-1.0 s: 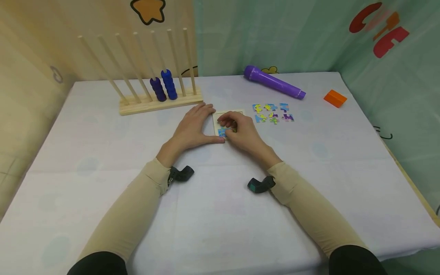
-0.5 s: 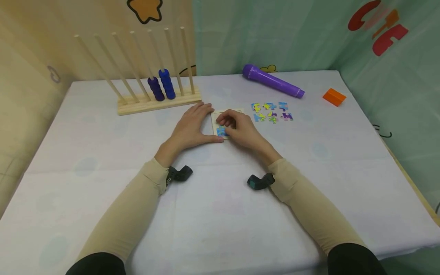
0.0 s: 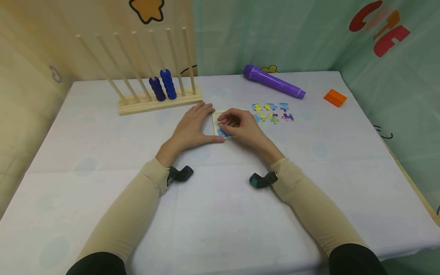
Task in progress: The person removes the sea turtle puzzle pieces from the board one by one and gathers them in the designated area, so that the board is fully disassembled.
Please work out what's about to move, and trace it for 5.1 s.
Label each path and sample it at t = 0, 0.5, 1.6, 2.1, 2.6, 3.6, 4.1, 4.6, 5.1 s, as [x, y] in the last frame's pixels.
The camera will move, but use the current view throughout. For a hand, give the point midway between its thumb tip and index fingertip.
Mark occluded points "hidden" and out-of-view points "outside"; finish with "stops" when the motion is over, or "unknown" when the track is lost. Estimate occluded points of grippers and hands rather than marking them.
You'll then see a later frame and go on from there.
blue corner puzzle piece: [222, 132] [223, 131] [262, 131] [263, 130] [263, 129] hidden hidden hidden hidden
right hand: [218, 123] [219, 123] [262, 123] [261, 129] [259, 126] [225, 134] [225, 133] [225, 133] [228, 130]

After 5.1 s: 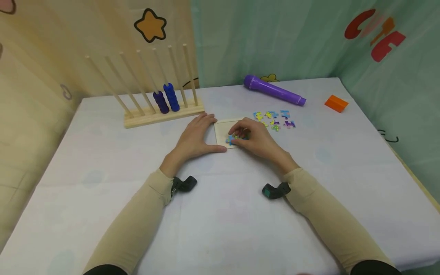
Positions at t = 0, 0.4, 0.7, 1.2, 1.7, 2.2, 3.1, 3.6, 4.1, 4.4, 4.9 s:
blue and green edge puzzle piece: [233, 139] [233, 137] [244, 135] [278, 133] stops
pink, green and blue corner puzzle piece: [244, 137] [244, 137] [244, 137] [244, 137] [244, 137] [244, 137] [244, 137] [243, 137] [242, 136] [242, 135] [259, 131]
right hand: [229, 137] [233, 134] [247, 129] [280, 128] [282, 131] [282, 130] [240, 135] [236, 137] [234, 137] [233, 136] [256, 122]

